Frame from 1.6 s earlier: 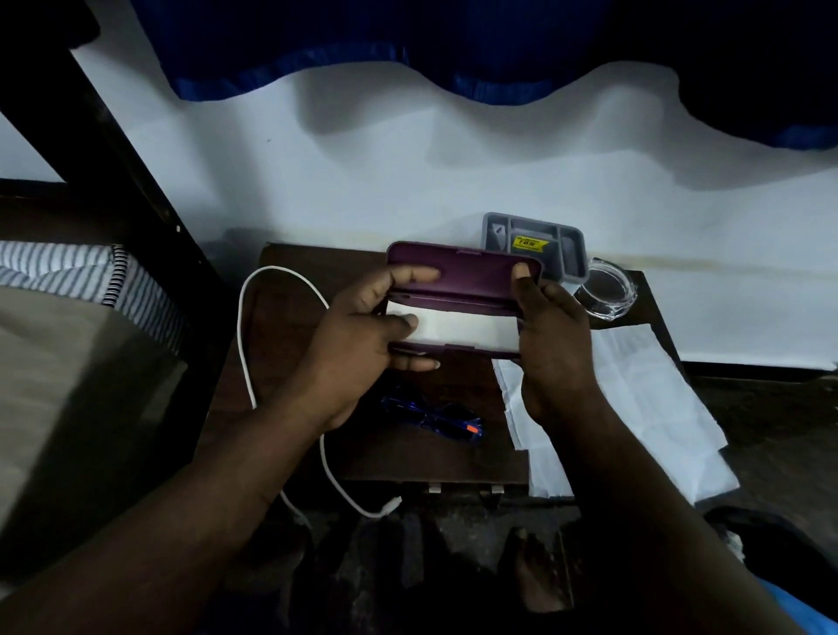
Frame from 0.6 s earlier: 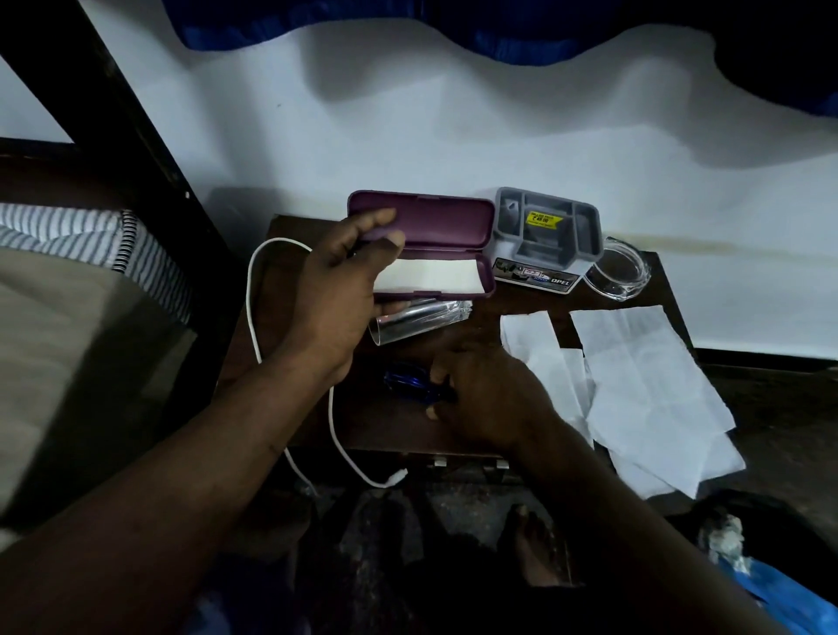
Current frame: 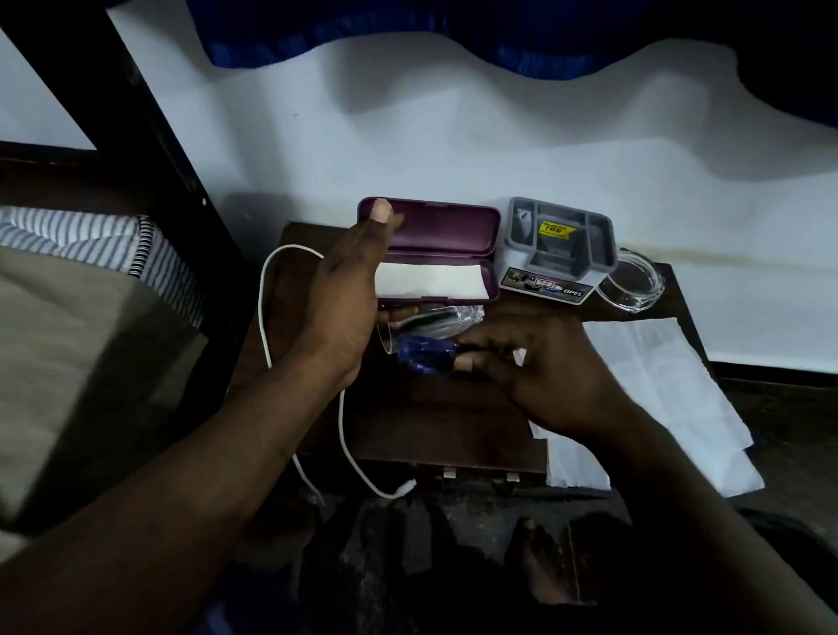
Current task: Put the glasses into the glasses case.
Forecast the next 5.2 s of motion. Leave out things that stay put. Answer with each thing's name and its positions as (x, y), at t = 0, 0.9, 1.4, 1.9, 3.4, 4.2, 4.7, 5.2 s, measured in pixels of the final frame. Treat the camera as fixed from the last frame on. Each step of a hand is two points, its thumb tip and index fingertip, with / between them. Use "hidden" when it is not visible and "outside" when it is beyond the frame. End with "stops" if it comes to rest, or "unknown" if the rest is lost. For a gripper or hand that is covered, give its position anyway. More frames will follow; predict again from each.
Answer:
purple glasses case: (429, 251) (484, 279) (479, 281) (478, 279) (462, 270) (397, 236) (427, 253) (432, 250)
blue glasses: (443, 354) (461, 314) (469, 312) (473, 308) hidden hidden hidden hidden
left hand: (383, 196)/(412, 213) (419, 225)/(467, 250) (411, 226)/(460, 250) (408, 224)/(449, 271) (435, 259)/(428, 267) (376, 259)/(367, 233) (415, 270)/(400, 252) (406, 262)/(391, 252)
right hand: (464, 360)/(455, 347) (477, 314)/(469, 296) (476, 309)/(485, 286) (547, 255)/(519, 278) (506, 270)/(512, 275) (495, 269)/(493, 271) (481, 283)/(491, 281) (479, 294)/(491, 288)

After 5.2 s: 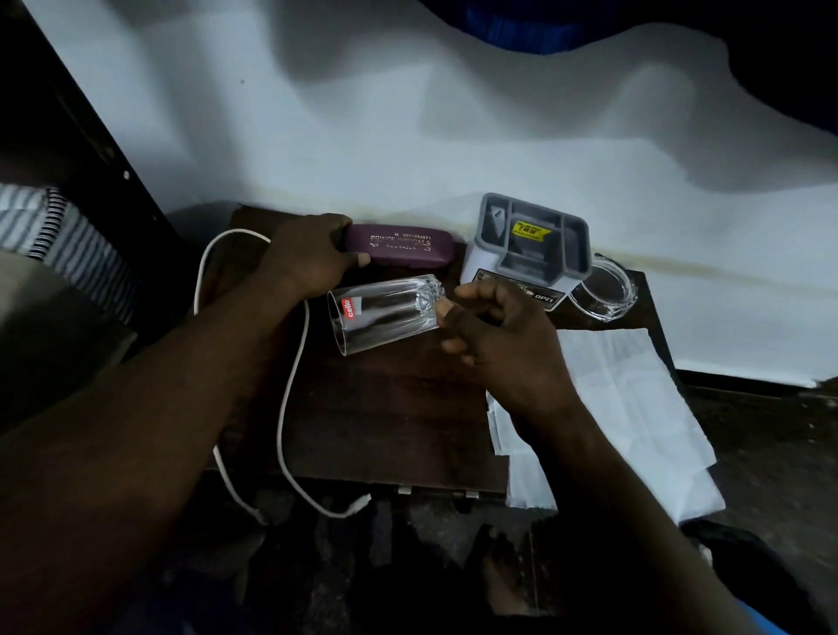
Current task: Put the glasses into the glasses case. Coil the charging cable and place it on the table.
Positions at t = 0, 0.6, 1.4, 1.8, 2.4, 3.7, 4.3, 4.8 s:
clear drinking glass: (385, 314) (385, 314) (399, 344) (397, 339) (399, 340) (397, 356) (400, 338) (400, 338)
left hand: (368, 257)/(352, 245) (376, 245)/(341, 201) (429, 343)/(418, 301) (424, 346)/(418, 305) (429, 345)/(423, 302) (380, 439)/(388, 326) (262, 518)/(284, 483) (283, 497)/(304, 474)
right hand: (441, 298)/(456, 292) (485, 303)/(521, 256) (476, 299)/(514, 266) (475, 302)/(516, 272) (469, 297)/(513, 263) (402, 400)/(433, 366) (377, 565)/(398, 511) (390, 586)/(415, 521)

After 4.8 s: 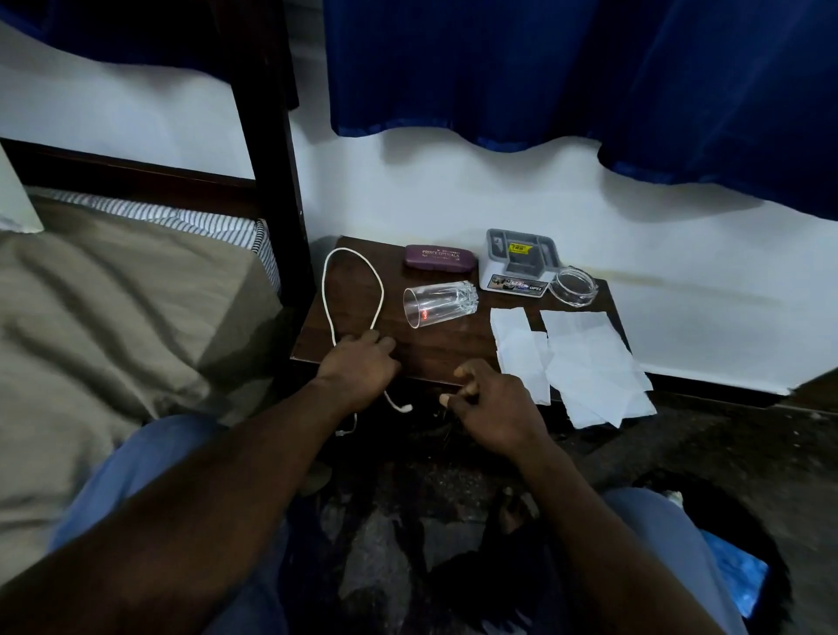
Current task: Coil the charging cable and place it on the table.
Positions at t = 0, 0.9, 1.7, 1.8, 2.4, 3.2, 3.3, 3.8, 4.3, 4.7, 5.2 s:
white charging cable: (342, 249) (358, 264) (358, 261) (358, 260) (450, 303) (429, 319) (429, 319) (436, 332) (431, 340) (444, 305) (439, 316)
left hand: (383, 369)/(391, 366) (423, 311)/(430, 307) (429, 280)/(442, 276) (428, 279)/(443, 276) (443, 305)/(435, 322) (415, 299)/(425, 290) (412, 294)/(423, 287) (418, 287)/(426, 285) (424, 284)/(423, 294) (425, 264)/(435, 282) (424, 276)/(428, 291)
right hand: (443, 395)/(455, 373) (449, 331)/(428, 334) (450, 298)/(426, 292) (448, 286)/(425, 289) (478, 256)/(481, 236) (429, 303)/(417, 294) (428, 307)/(417, 295) (422, 288)/(411, 305) (430, 282)/(418, 300) (460, 259)/(441, 262) (451, 262)/(434, 272)

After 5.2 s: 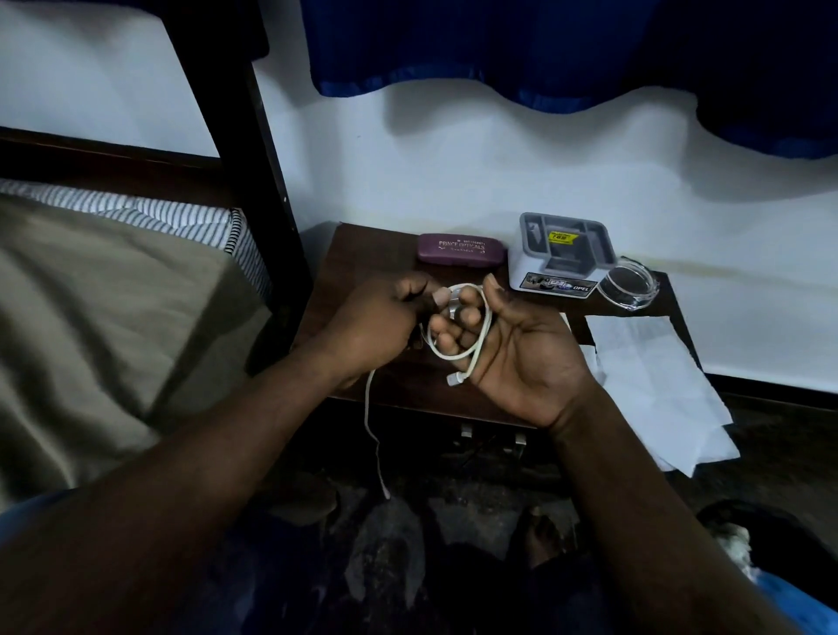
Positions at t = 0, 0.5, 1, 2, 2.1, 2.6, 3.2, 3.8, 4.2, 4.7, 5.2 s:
white charging cable: (460, 323) (456, 330) (487, 295) (452, 337) (451, 339) (453, 334) (499, 301) (505, 306) (459, 344) (442, 355) (455, 319)
left hand: (443, 292)/(449, 311) (444, 302)/(450, 331) (454, 346)/(472, 361) (440, 314)/(441, 308) (440, 312)/(439, 310) (442, 288)/(446, 305) (455, 333)/(466, 352) (459, 337)/(457, 351) (444, 320)/(446, 316) (441, 302)/(438, 303) (442, 272)/(453, 298)
right hand: (481, 277)/(459, 298) (487, 278)/(462, 274) (504, 276)/(505, 245) (454, 295)/(433, 330) (447, 285)/(423, 329) (477, 278)/(466, 311) (540, 258)/(531, 266) (534, 261)/(513, 260) (452, 302)/(437, 329) (453, 288)/(423, 343) (489, 264)/(472, 294)

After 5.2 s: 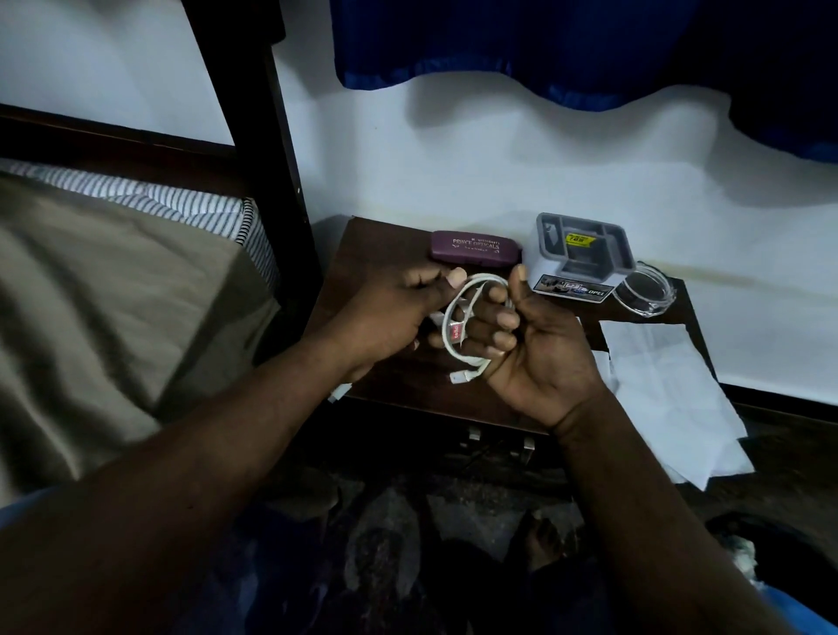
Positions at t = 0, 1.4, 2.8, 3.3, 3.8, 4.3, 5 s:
white charging cable: (473, 322) (491, 305) (490, 314) (498, 313) (494, 313) (481, 312) (462, 315)
left hand: (461, 272)/(471, 299) (457, 289)/(469, 312) (458, 341)/(470, 324) (486, 354)/(480, 332) (490, 336)/(481, 311) (486, 337)/(464, 327) (485, 334)/(462, 336)
right hand: (510, 266)/(493, 297) (525, 271)/(521, 280) (519, 288)/(513, 296) (519, 286)/(509, 294) (506, 285)/(492, 288) (482, 289)/(452, 285) (475, 283)/(441, 288)

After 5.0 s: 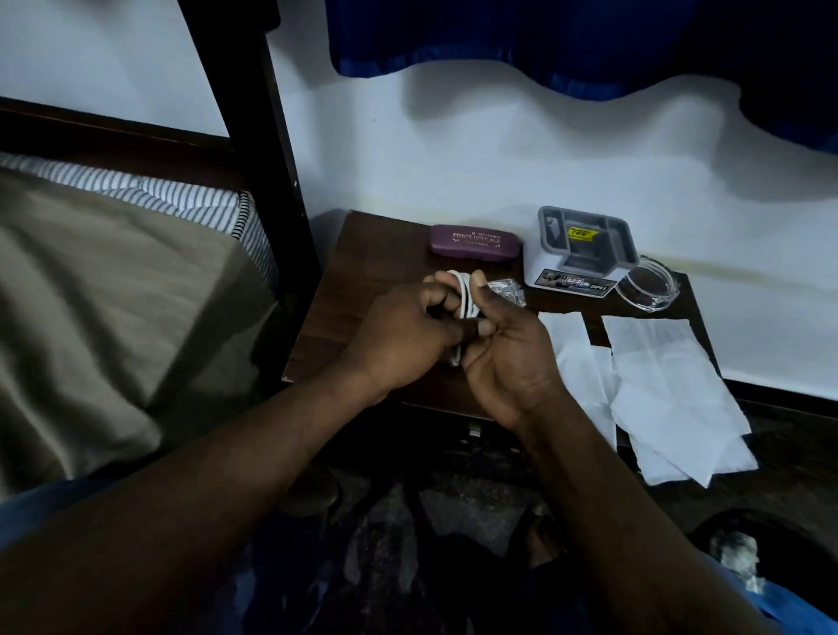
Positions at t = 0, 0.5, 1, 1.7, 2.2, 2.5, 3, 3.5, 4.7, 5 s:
white charging cable: (462, 310) (453, 311) (450, 313) (449, 323) (452, 317) (444, 315) (438, 309) (443, 311) (455, 309) (454, 297)
left hand: (485, 330)/(462, 332) (478, 322)/(468, 318) (476, 321)/(474, 319) (472, 333)/(472, 319) (450, 327)/(456, 310) (436, 318)/(445, 302) (429, 297)/(415, 285) (428, 280)/(436, 274) (441, 283)/(444, 272) (440, 279)/(442, 260)
right hand: (475, 278)/(440, 283) (476, 278)/(458, 293) (477, 294)/(459, 295) (479, 283)/(481, 288) (464, 301)/(478, 289) (458, 312)/(456, 301) (451, 318)/(455, 308) (455, 319)/(451, 313) (474, 297)/(478, 294) (470, 295)/(468, 294)

